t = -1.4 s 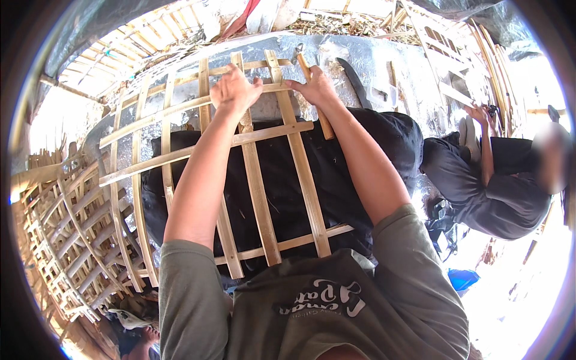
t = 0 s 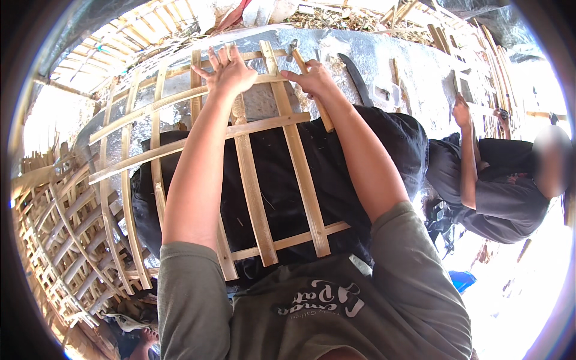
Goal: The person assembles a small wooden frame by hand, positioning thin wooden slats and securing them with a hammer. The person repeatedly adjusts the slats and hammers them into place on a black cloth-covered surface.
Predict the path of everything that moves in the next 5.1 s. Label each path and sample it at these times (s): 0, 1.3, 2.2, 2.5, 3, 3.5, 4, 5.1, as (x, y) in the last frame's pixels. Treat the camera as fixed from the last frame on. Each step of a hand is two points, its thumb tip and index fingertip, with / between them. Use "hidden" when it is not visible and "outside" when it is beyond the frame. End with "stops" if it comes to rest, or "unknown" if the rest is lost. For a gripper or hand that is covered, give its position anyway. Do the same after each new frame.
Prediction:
wooden-handled hammer: (311, 85) (323, 88) (324, 82) (332, 60) (325, 90) (351, 54) (326, 91) (329, 67)
right hand: (279, 74)/(306, 72) (311, 73)/(314, 67) (308, 74)/(311, 64) (313, 58)/(318, 47) (312, 71)/(313, 65) (322, 52)/(324, 43) (318, 73)/(316, 64) (307, 54)/(303, 40)

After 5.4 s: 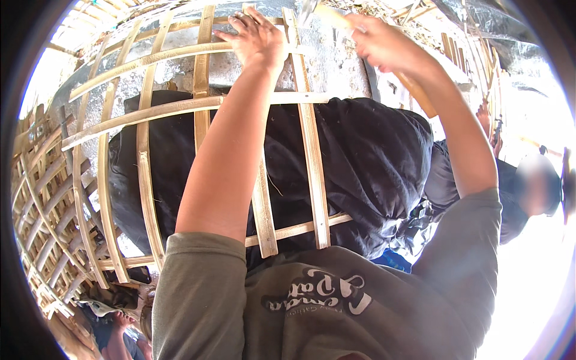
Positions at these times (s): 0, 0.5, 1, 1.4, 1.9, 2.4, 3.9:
wooden-handled hammer: (371, 47) (376, 29) (384, 26) (382, 36) (382, 45) (364, 57) (378, 58)
right hand: (348, 28)/(342, 15) (348, 26)/(349, 28) (352, 21)/(344, 24) (349, 22)/(345, 29) (356, 26)/(350, 12) (346, 39)/(341, 30) (348, 50)/(347, 38)

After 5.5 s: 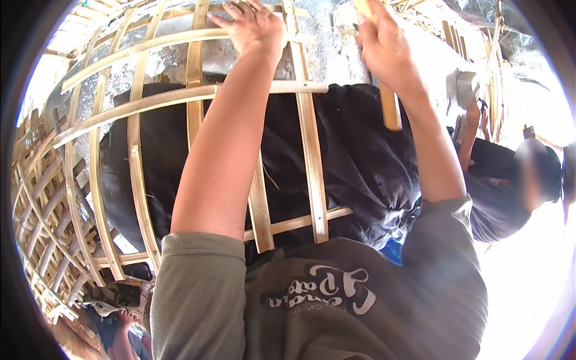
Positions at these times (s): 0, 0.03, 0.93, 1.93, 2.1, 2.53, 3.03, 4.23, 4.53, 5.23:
bamboo slat lattice frame: (195, 121) (195, 120) (195, 118) (188, 118) (189, 118) (186, 114) stops
wooden-handled hammer: (378, 47) (376, 43) (372, 46) (342, 74) (353, 65) (338, 62) (327, 63) (335, 70) (343, 74) (348, 77)
left hand: (275, 15)/outside (273, 15)/outside (268, 16)/outside (261, 17)/outside (260, 15)/outside (260, 14)/outside (246, 38)/(227, 18) (247, 56)/(228, 40) (246, 54)/(229, 41) (245, 50)/(228, 40)
right hand: (352, 26)/(354, 13) (344, 36)/(345, 21) (351, 23)/(347, 12) (333, 54)/(332, 35) (336, 45)/(334, 34) (304, 54)/(341, 25) (289, 70)/(322, 40) (328, 50)/(326, 53) (335, 54)/(323, 54) (340, 55)/(326, 53)

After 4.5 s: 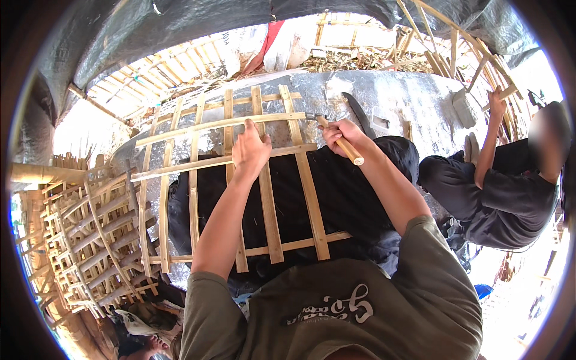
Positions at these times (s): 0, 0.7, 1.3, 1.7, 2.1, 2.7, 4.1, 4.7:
bamboo slat lattice frame: (229, 176) (229, 174) (227, 155) (229, 160) (226, 158) (205, 160) (202, 168) (212, 171)
wooden-handled hammer: (337, 137) (341, 138) (339, 133) (344, 124) (347, 122) (346, 122) (341, 101) (337, 101)
left hand: (265, 136)/(252, 128) (263, 133)/(252, 127) (249, 100)/(234, 99) (257, 114)/(242, 113) (243, 102)/(227, 106) (211, 101)/(200, 102) (205, 121)/(187, 121) (214, 127)/(197, 124)
right hand: (328, 123)/(319, 125) (331, 123)/(321, 124) (331, 116)/(325, 119) (341, 110)/(340, 112) (349, 107)/(350, 111) (348, 105)/(349, 110) (339, 112)/(333, 93) (338, 116)/(333, 94)

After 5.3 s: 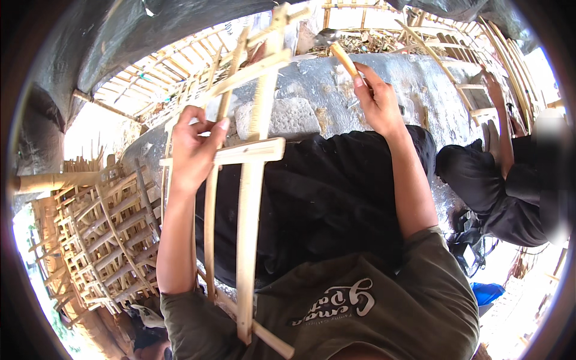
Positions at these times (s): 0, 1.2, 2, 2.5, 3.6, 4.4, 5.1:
bamboo slat lattice frame: (220, 171) (230, 174) (226, 179) (228, 181) (186, 102) (193, 150) (188, 160)
wooden-handled hammer: (356, 74) (393, 94) (388, 96) (389, 97) (406, 84) (400, 92) (394, 92)
left hand: (226, 124)/(208, 125) (270, 147)/(258, 143) (275, 147)/(262, 143) (278, 143)/(254, 131) (180, 135)/(183, 118) (132, 192)/(145, 164) (137, 176)/(141, 172)
right hand: (355, 79)/(355, 68) (396, 70)/(387, 67) (392, 71)/(383, 70) (390, 71)/(381, 71) (412, 66)/(406, 64) (408, 68)/(399, 67) (402, 67)/(393, 66)

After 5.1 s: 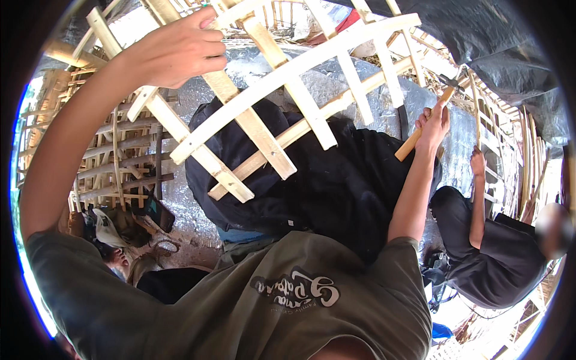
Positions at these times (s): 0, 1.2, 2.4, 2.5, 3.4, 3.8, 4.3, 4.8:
bamboo slat lattice frame: (252, 76) (255, 136) (265, 142) (264, 141) (268, 76) (272, 88) (268, 99) (265, 94)
wooden-handled hammer: (428, 117) (428, 119) (423, 120) (422, 120) (421, 120) (404, 117) (388, 117) (387, 116)
left hand: (194, 66)/(205, 63) (186, 133)/(194, 133) (289, 114)/(266, 123) (292, 111)/(268, 122) (282, 44)/(259, 52) (297, 54)/(275, 61) (295, 66)/(274, 71) (292, 60)/(273, 67)
right hand: (443, 101)/(436, 99) (444, 103)/(436, 101) (438, 100)/(429, 98) (437, 99)/(428, 99) (432, 100)/(425, 99) (396, 96)/(400, 103) (375, 98)/(383, 108) (372, 94)/(379, 105)

